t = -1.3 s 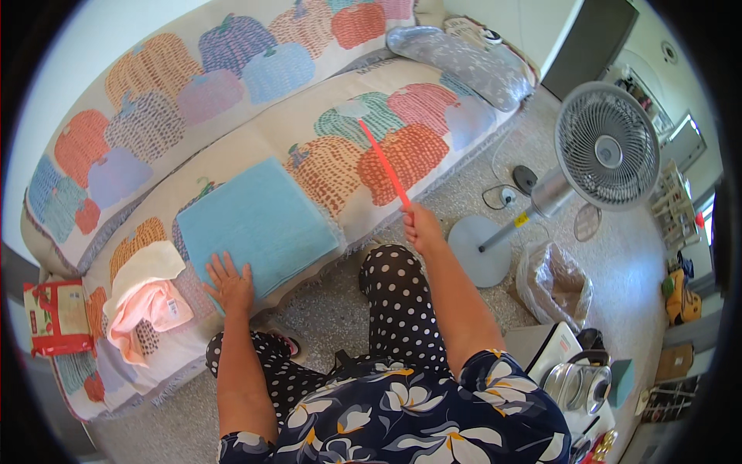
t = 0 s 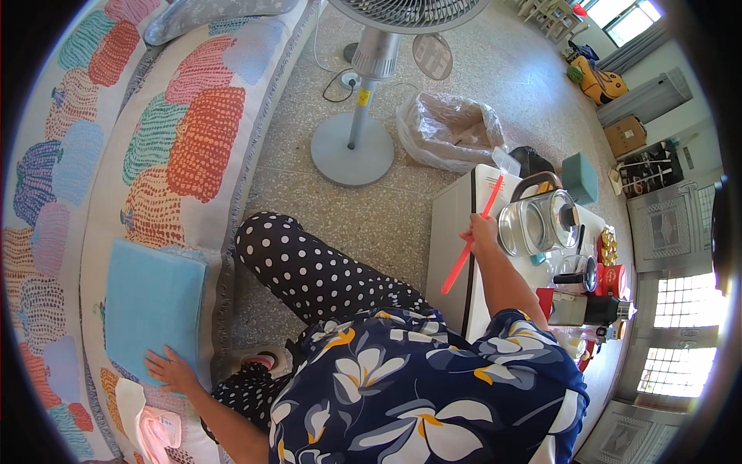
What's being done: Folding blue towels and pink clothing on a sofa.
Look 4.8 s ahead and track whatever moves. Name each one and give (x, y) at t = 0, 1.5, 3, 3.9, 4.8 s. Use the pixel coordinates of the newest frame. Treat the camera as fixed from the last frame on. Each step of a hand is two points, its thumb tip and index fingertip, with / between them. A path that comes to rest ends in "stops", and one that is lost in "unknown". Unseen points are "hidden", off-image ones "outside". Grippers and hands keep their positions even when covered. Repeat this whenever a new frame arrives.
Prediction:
red-handled fly swatter: (481, 223) (487, 201) (459, 145) (455, 144) (465, 139)
left hand: (166, 348)/(147, 353) (160, 350)/(142, 355) (169, 377)/(155, 380) (170, 377)/(154, 381) (152, 372)/(144, 382)
right hand: (469, 215)/(471, 215) (479, 198)/(489, 191) (437, 164)/(436, 168) (437, 162)/(434, 164) (449, 162)/(448, 160)

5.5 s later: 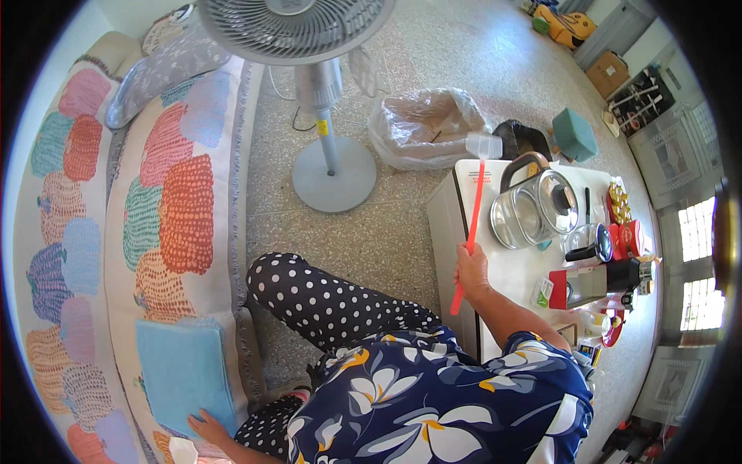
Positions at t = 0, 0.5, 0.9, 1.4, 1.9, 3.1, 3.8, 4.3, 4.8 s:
red-handled fly swatter: (475, 218) (485, 232) (486, 226) (460, 214) stops
left hand: (199, 410)/(187, 415) (212, 416)/(196, 416) (213, 415)/(197, 415) (213, 414)/(196, 415) (220, 419)/(203, 428) (195, 390)/(182, 399) (156, 384)/(150, 393) (186, 400)/(175, 407) unknown
right hand: (461, 246)/(460, 247) (481, 272)/(486, 266) (484, 276)/(500, 264) (441, 290)/(443, 265) (349, 304)/(339, 274) (203, 350)/(183, 338) (203, 348)/(187, 340) (204, 352)/(191, 343) (215, 344)/(200, 332)

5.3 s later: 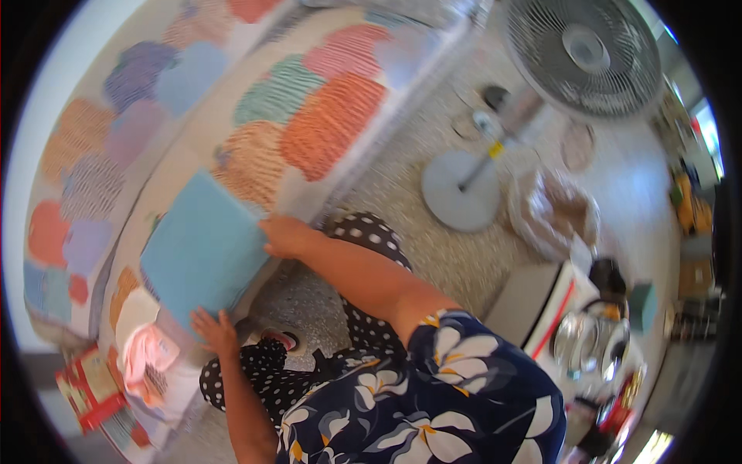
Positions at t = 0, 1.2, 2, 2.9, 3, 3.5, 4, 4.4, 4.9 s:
left hand: (223, 313)/(199, 307) (182, 231)/(166, 228) (201, 265)/(183, 257) (225, 276)/(204, 265) (224, 264)/(205, 252) (215, 222)/(197, 213) (211, 208)/(195, 200) (225, 247)/(206, 234) (198, 302)/(177, 301)
right hand: (269, 248)/(266, 231) (272, 244)/(270, 237) (268, 245)/(268, 238) (269, 244)/(268, 235) (270, 244)/(269, 235) (277, 245)/(276, 237) (278, 247)/(280, 240) (278, 246)/(278, 243) (295, 242)/(290, 226)

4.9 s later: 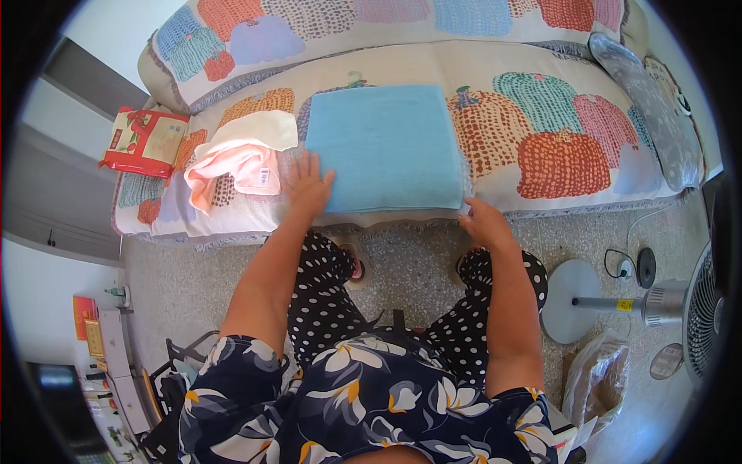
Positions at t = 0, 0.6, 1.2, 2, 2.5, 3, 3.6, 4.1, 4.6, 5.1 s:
left hand: (332, 174)/(312, 155) (296, 178)/(298, 184) (307, 189)/(302, 198) (311, 203)/(311, 213) (318, 210)/(312, 215) (319, 218)/(322, 213) (319, 209)/(321, 209) (314, 215)/(309, 215) (317, 210)/(317, 220) (315, 212)/(310, 218)
right hand: (462, 216)/(466, 201) (463, 201)/(468, 204) (465, 201)/(469, 204) (472, 196)/(477, 198) (463, 195)/(467, 197) (467, 195)/(472, 198) (467, 195)/(470, 197) (468, 197)/(470, 193) (470, 198)/(473, 192) (461, 197)/(465, 194)

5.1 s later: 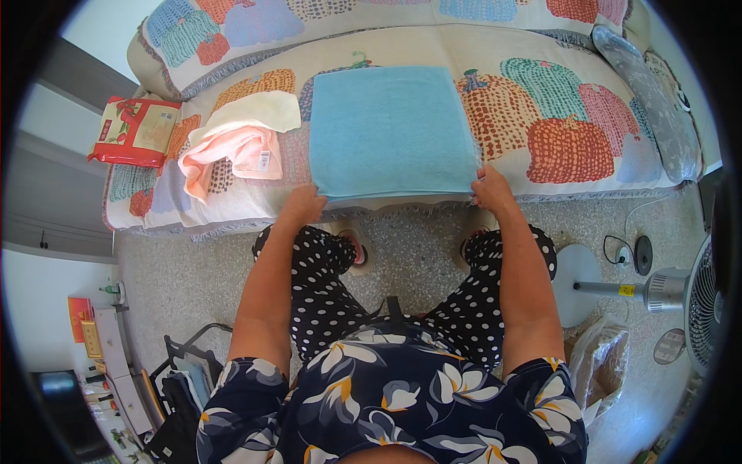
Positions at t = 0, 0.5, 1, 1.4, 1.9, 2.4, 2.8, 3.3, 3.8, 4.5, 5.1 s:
left hand: (321, 197)/(316, 203) (302, 200)/(294, 203) (370, 171)/(365, 166) (317, 186)/(313, 184) (339, 181)/(343, 174) (342, 186)/(343, 188) (307, 192)/(302, 202) (314, 195)/(310, 203) (311, 208)/(307, 215) (322, 199)/(325, 203) (330, 197)/(334, 201)
right hand: (473, 183)/(477, 180) (462, 182)/(462, 178) (460, 183)/(460, 177) (465, 184)/(466, 176) (464, 182)/(469, 174) (464, 183)/(469, 175) (464, 182)/(468, 175) (469, 183)/(471, 176) (471, 186)/(472, 181) (478, 181)/(483, 178) (483, 183)/(488, 180)

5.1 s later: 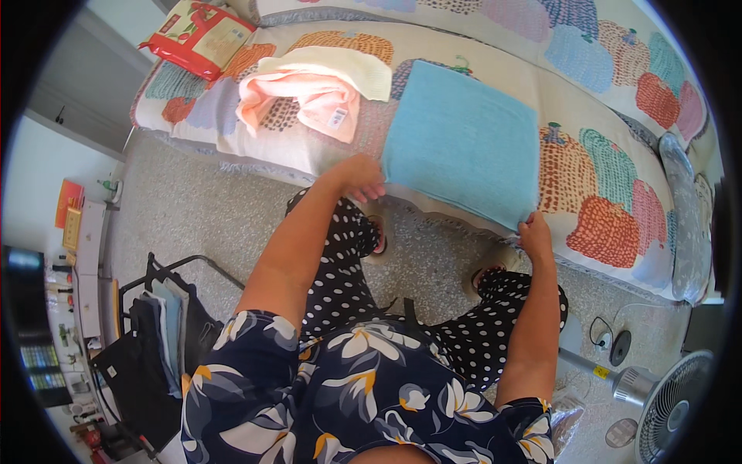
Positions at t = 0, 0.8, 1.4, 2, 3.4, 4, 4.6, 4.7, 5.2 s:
blue towel: (463, 143) (466, 143) (465, 142) (463, 142) (472, 141) (480, 139) (466, 147) (469, 147) (473, 144)
left hand: (382, 179)/(382, 184) (383, 180)/(377, 189) (391, 182)/(387, 192) (386, 182)/(381, 191) (428, 158)/(408, 127) (432, 175)/(417, 137) (455, 133)/(450, 107) (459, 120)/(452, 97) (457, 93)/(448, 74)
right hand: (521, 224)/(527, 223) (527, 224)/(531, 223) (525, 223)/(526, 227) (525, 226)/(525, 231) (526, 222)/(528, 231) (523, 230)/(527, 237) (508, 232)/(511, 233) stops

